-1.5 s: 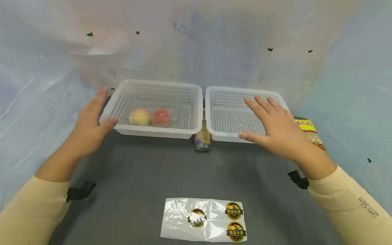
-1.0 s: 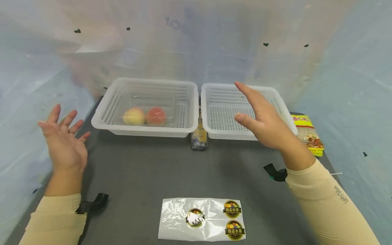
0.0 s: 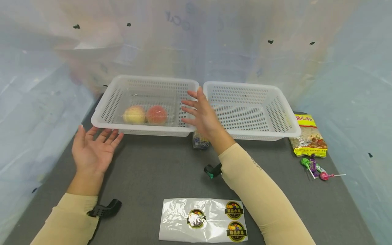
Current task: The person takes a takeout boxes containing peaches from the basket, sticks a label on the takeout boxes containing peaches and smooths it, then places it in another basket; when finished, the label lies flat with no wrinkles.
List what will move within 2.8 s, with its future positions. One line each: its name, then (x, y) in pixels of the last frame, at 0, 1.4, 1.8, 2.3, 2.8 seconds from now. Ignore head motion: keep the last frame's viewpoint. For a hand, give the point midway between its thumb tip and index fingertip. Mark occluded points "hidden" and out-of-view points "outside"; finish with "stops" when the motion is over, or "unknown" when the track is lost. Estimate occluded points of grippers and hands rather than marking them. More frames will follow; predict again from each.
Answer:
clear plastic box of peaches: (148, 108) (146, 109) (145, 109) (144, 106) (145, 85)
left hand: (86, 124) (102, 125) stops
right hand: (188, 89) (167, 106) (166, 101) (167, 96) (175, 86)

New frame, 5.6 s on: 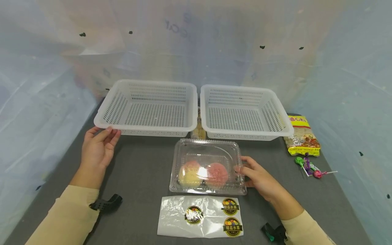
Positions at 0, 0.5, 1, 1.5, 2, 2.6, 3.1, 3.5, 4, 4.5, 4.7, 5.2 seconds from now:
white sticker backing sheet: (200, 216) (200, 216) (200, 216) (208, 216) (205, 177) (211, 143) (205, 141) (205, 141) (205, 139) (209, 143) (212, 147) (212, 189)
round black and gold label: (194, 215) (194, 215) (194, 215) (205, 216) (202, 180) (209, 144) (203, 142) (204, 143) (206, 142) (214, 138) (221, 133) (232, 132)
left hand: (101, 126) (130, 148) (161, 199) (175, 210) (176, 166) (182, 134) (177, 131) (179, 132) (179, 131) (182, 135) (183, 142) (179, 178)
right hand: (234, 163) (239, 158) (253, 143) (258, 133) (250, 123) (236, 121) (212, 136) (208, 141) (212, 140) (221, 134) (229, 131) (239, 130)

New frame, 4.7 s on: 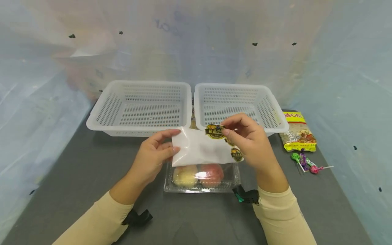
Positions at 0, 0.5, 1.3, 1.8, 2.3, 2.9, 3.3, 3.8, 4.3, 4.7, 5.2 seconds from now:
white sticker backing sheet: (206, 146) (207, 189) (206, 213) stops
round black and gold label: (215, 131) (226, 130) (211, 154) (203, 154) (204, 156) (204, 160) stops
left hand: (177, 142) (173, 179) (165, 207) (188, 156) (198, 158) (200, 159) (200, 159) (199, 164) (199, 177) stops
right hand: (222, 130) (232, 128) (212, 152) (206, 154) (206, 155) (205, 160) (203, 160) (206, 163) (206, 169) (205, 166) (206, 170)

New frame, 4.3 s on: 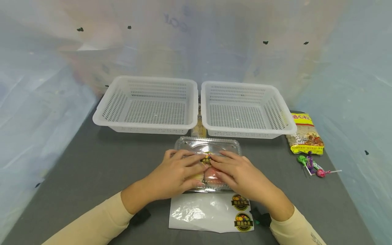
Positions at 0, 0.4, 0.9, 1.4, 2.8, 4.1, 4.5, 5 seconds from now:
left hand: (203, 176) (203, 176) (203, 179) (203, 180) (172, 144) (177, 157) (180, 157) (181, 158)
right hand: (210, 169) (209, 166) (211, 170) (213, 174) (239, 146) (283, 127) stops

